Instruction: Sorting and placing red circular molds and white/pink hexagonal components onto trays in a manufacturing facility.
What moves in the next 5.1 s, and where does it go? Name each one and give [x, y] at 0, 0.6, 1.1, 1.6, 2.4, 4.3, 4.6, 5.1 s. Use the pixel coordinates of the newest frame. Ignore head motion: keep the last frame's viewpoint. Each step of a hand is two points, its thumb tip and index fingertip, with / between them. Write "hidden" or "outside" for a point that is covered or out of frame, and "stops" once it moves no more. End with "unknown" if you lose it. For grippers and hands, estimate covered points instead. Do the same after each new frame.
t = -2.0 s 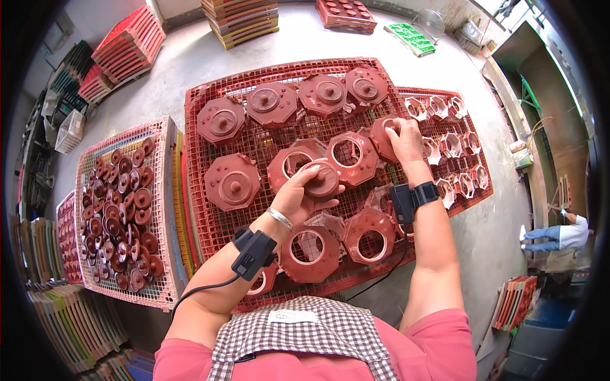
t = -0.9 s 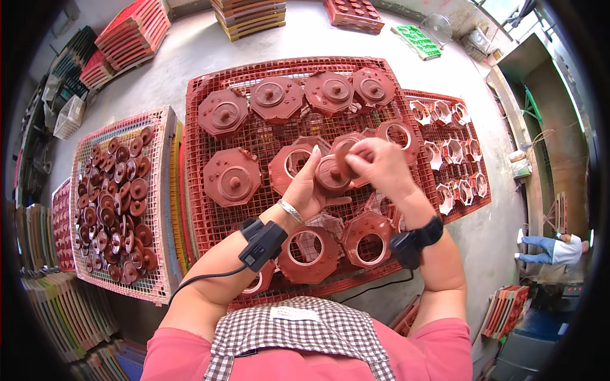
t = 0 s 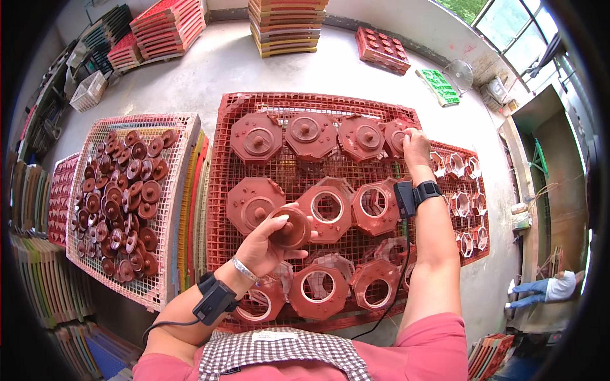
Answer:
red round lid with knob: [289, 228] [251, 243] [214, 246] [97, 243] hidden hidden hidden hidden
red round lid with knob: [399, 140] [395, 138] [410, 147] [307, 162] [121, 201] hidden hidden hidden
red round lid with knob: [258, 141] [258, 141] [258, 141] [258, 141] [258, 141] [243, 176] [248, 176] hidden
red round lid with knob: [305, 130] [305, 130] [305, 130] [305, 130] [305, 130] [292, 132] [307, 131] [258, 168]
left hand: [282, 218]/[295, 205] [243, 235]/[257, 217] [202, 238]/[216, 223] [87, 238]/[94, 229] [81, 243]/[82, 239] [223, 156]/[241, 155] [229, 156]/[248, 154] [243, 150]/[268, 153]
right hand: [402, 136]/[404, 133] [395, 148]/[396, 132] [405, 142]/[408, 131] [395, 99]/[392, 95] [117, 200]/[115, 192] [280, 126]/[285, 122] [308, 127]/[311, 125] [257, 156]/[261, 148]

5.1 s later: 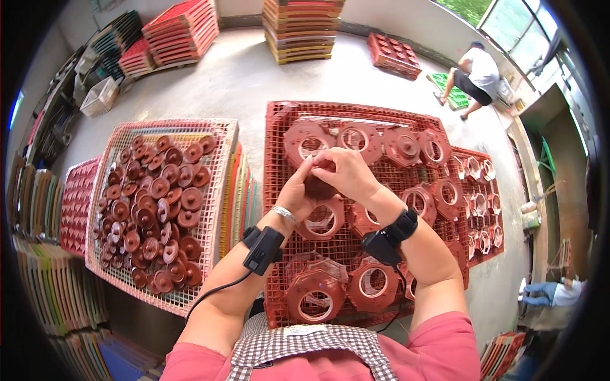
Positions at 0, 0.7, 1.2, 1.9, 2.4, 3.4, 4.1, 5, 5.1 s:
red round lid with knob: [321, 174] [297, 186] [133, 236] hidden hidden hidden hidden hidden hidden
red round lid with knob: [406, 146] [419, 144] [167, 238] hidden hidden hidden hidden hidden hidden
red octagonal ring piece: [451, 265] [451, 265] [451, 265] [451, 265] [445, 263] [458, 290] outside hidden hidden
red octagonal teapot-shaped shell: [448, 196] [448, 196] [448, 196] [448, 196] [448, 196] [434, 193] [488, 238] outside outside
left hand: [306, 156]/[328, 160] [280, 177]/[292, 183] [126, 227]/[131, 220] [119, 225]/[116, 219] [218, 210]/[214, 195] [426, 182]/[423, 173] [493, 231]/[498, 220] unknown
right hand: [322, 163]/[323, 155] [420, 130]/[419, 127] [180, 231]/[177, 226] [309, 267]/[310, 258] [448, 257]/[456, 241] [461, 286]/[467, 270] outside unknown

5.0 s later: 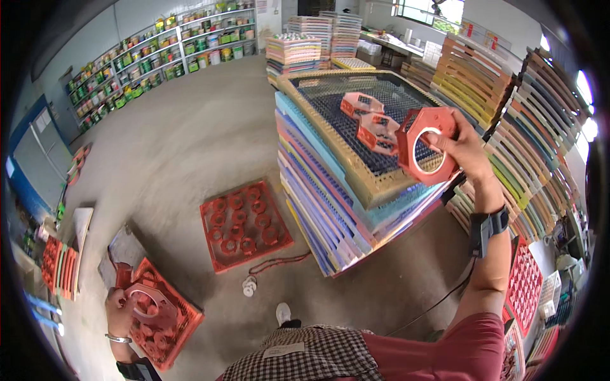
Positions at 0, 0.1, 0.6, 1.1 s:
red octagonal ring piece: [428, 146] [431, 125] [416, 96] [407, 97]
red octagonal teapot-shaped shell: [150, 307] [156, 289] [181, 229] [250, 98]
left hand: [132, 301]/[125, 304] [138, 283]/[132, 284] [166, 220]/[159, 220] [240, 84]/[229, 86]
right hand: [430, 139]/[432, 115] [433, 116]/[434, 96] [417, 95]/[417, 76] [412, 114]/[412, 102]

